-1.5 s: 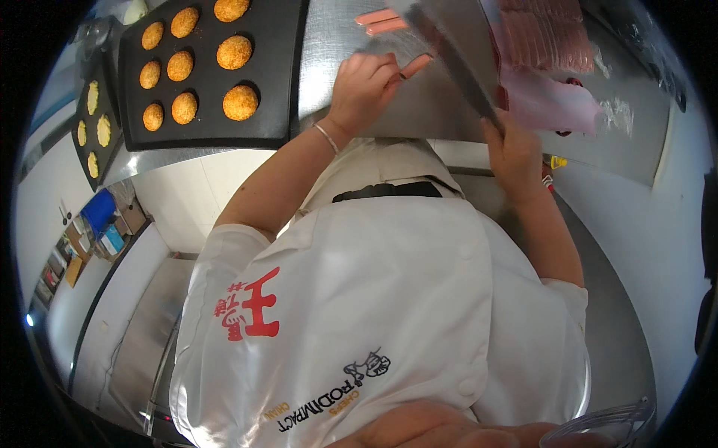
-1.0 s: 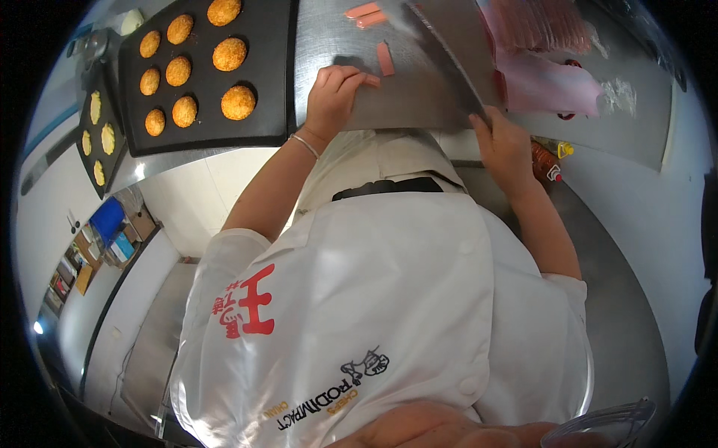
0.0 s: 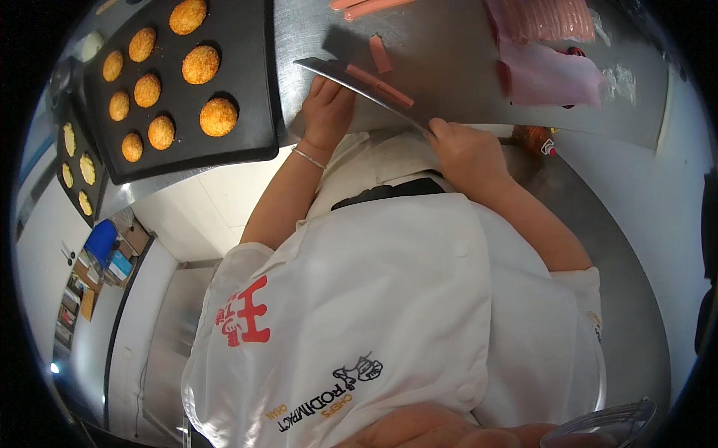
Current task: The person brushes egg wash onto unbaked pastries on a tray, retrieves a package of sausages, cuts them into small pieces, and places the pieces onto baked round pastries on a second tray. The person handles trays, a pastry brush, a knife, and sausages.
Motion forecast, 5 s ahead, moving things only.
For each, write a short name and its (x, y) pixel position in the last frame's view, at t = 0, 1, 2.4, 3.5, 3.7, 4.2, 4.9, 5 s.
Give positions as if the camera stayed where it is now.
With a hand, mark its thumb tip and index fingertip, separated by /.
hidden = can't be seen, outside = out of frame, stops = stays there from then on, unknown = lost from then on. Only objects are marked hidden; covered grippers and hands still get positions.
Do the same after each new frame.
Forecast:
steel cleaver: (365, 90) (343, 73) (407, 72) (425, 59) (513, 44) (511, 55) (420, 72) (418, 70)
pink sausage: (361, 76) (362, 77) (364, 69) (371, 66) (407, 49) stops
pink sausage: (376, 6) (376, 6) (376, 6) (376, 6) (376, 6) (368, 29) (338, 74) (344, 73)
left hand: (348, 87)/(358, 80) (351, 93)/(363, 83) (357, 101)/(372, 82) (353, 76)/(361, 55) (387, 39)/(389, 25) (348, 50)/(338, 32) (336, 91)/(323, 77) (342, 89)/(330, 75)
right hand: (433, 138)/(442, 140) (406, 119)/(419, 118) (464, 129)/(473, 129) (476, 117)/(480, 113) (517, 119)/(515, 120) (504, 127)/(503, 128) (463, 130)/(469, 129) (463, 129)/(468, 127)

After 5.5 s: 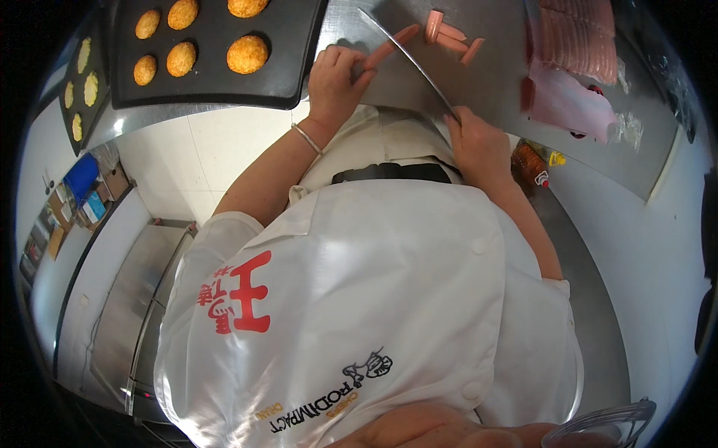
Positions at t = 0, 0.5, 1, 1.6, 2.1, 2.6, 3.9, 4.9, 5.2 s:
steel cleaver: (412, 59) (406, 59) (401, 61) (404, 62) (407, 59) (404, 46) (403, 68) (387, 64) (377, 56)
left hand: (370, 72)/(362, 61) (370, 70)/(362, 61) (380, 63)/(373, 50) (382, 58)/(376, 52) (378, 58)/(373, 49) (388, 61)/(379, 50) (374, 81)/(390, 67) (374, 87)/(388, 77) (375, 86)/(392, 74)
right hand: (448, 119)/(457, 123) (447, 117)/(456, 122) (444, 119)/(456, 124) (445, 121)/(455, 126) (445, 118)/(457, 123) (436, 102)/(448, 108) (457, 122)/(470, 126) (451, 120)/(457, 122) (432, 102)/(444, 105)

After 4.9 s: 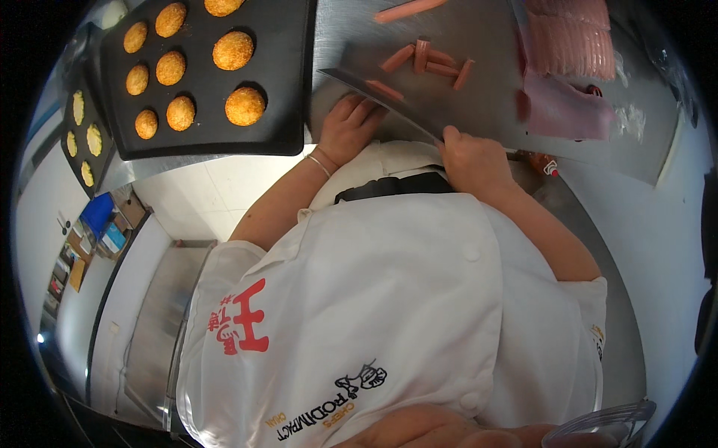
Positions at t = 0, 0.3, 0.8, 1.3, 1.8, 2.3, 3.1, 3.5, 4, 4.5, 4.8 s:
steel cleaver: (381, 99) (371, 90) (430, 78) (465, 78) (430, 81) (397, 109) (394, 102) (376, 89) (431, 106) (460, 100) (449, 122)
pink sausage: (384, 90) (381, 88) (398, 65) (388, 67) (389, 92) (389, 87) (390, 91) (380, 85) (388, 42) (402, 39) (412, 37)
left hand: (372, 119)/(385, 109) (373, 118)/(388, 105) (401, 91)/(413, 84) (384, 75)/(388, 66) (377, 112)/(397, 100) (376, 115)/(385, 105) (375, 121)/(390, 106) (375, 118)/(390, 100) (395, 63)/(401, 53) (441, 64)/(441, 52) (396, 5)/outside
right hand: (449, 149)/(455, 151) (429, 132)/(441, 133) (470, 141)/(475, 134) (492, 148)/(496, 143) (473, 146)/(478, 142) (467, 149)/(476, 146) (455, 145)/(468, 147) (438, 128)/(449, 129) (509, 142)/(499, 118) (502, 132)/(488, 111) (506, 166)/(503, 148)

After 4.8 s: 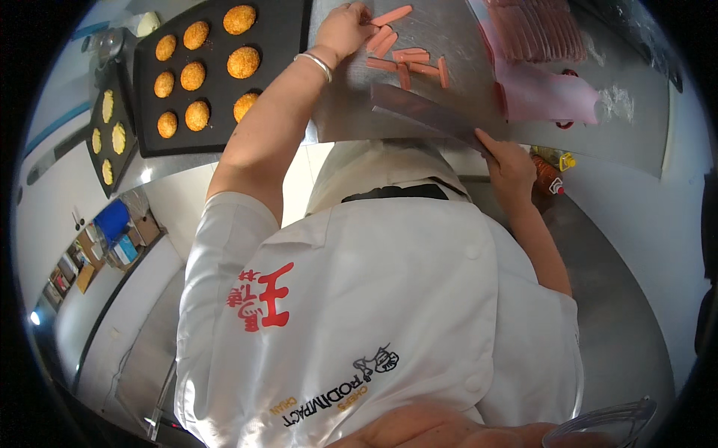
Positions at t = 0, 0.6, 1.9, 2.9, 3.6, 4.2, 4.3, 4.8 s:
steel cleaver: (426, 114) (419, 71) (376, 96) (373, 96) (418, 76) (483, 79) (471, 78) (385, 93)
pink sausage: (389, 17) (350, 75) (381, 93) (384, 87) (389, 81) (393, 93) (394, 94) (390, 89)
left hand: (374, 22)/(364, 17) (339, 91)/(345, 87) (373, 109)/(361, 105) (375, 102)/(399, 77) (352, 27)/(346, 25) (386, 93)/(395, 88) (382, 99)/(394, 91) (375, 115)/(391, 101)
right hand: (489, 152)/(480, 131) (470, 121)/(468, 109) (438, 149)/(434, 131) (430, 154)/(429, 138) (450, 142)/(453, 137) (480, 143)/(480, 142) (475, 141)/(475, 137) (451, 143)/(455, 138)

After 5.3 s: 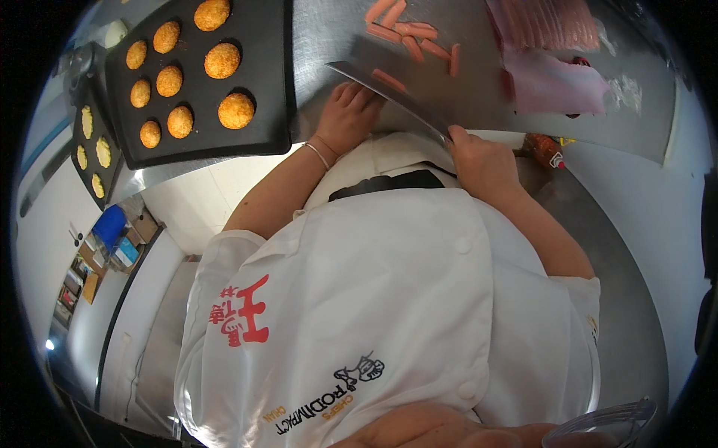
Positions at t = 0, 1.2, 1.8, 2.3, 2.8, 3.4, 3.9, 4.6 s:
steel cleaver: (388, 94) (410, 117) (419, 103) outside outside stops
pink sausage: (388, 80) (416, 76) hidden hidden hidden hidden hidden hidden
pink sausage slice: hidden hidden (366, 33) (373, 79) (326, 122) (250, 112) stops
left hand: (372, 109)/(386, 95) (335, 59)/(337, 50) (363, 46)/(364, 38) (363, 88)/(366, 79) (325, 134)/(338, 133) (209, 122)/(212, 115) (236, 109)/(235, 102) (199, 99)/(189, 96)
right hand: (462, 149)/(461, 147) (493, 130)/(473, 109) (511, 104)/(489, 83) outside (337, 125)/(325, 118) (262, 108)/(266, 104) (260, 102)/(269, 99) (404, 79)/(403, 65)

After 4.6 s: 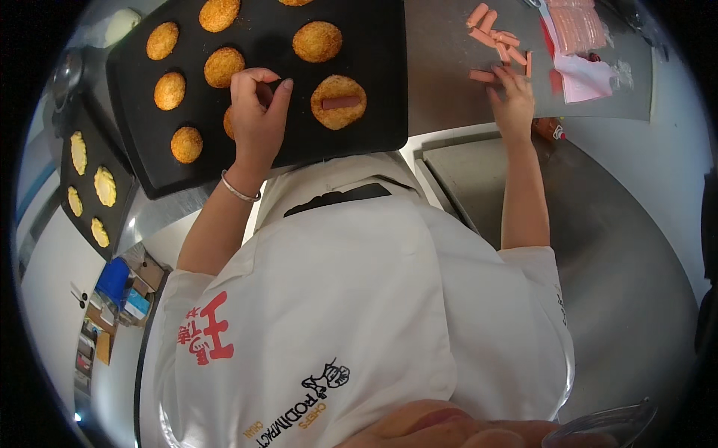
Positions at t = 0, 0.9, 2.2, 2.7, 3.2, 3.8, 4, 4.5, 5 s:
pink sausage slice: (482, 76) (319, 41) stops
pink sausage slice: hidden hidden hidden hidden (480, 16) (461, 7) (354, 18) outside outside
left hand: (289, 83)/(277, 78) (302, 40)/(309, 34) (292, 22)/(287, 8) (333, 18)/(334, 0) (378, 56)/(385, 41) (388, 26)/(401, 26) (328, 3)/(375, 10) outside outside
right hand: (497, 79)/(500, 67) (336, 32)/(335, 27) outside outside (476, 12)/(495, 8) (471, 7)/outside (368, 16)/(357, 8) outside outside

